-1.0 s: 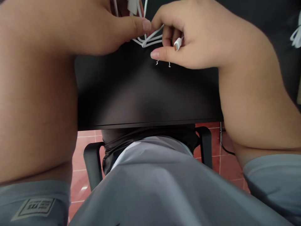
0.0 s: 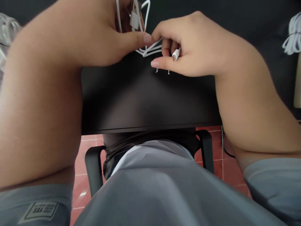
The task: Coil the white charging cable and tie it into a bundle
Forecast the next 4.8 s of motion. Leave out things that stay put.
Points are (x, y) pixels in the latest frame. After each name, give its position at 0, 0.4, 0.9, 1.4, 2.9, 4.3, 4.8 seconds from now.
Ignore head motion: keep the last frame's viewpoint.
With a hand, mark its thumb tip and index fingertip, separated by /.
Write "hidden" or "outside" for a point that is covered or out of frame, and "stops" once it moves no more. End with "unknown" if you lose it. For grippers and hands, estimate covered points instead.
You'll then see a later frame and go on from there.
left hand: (147, 45)/(134, 40) (146, 42)/(139, 37) (149, 40)/(140, 36) (149, 41)/(139, 37) (150, 38)/(142, 37) (152, 37)/(143, 36) (150, 40)/(139, 38)

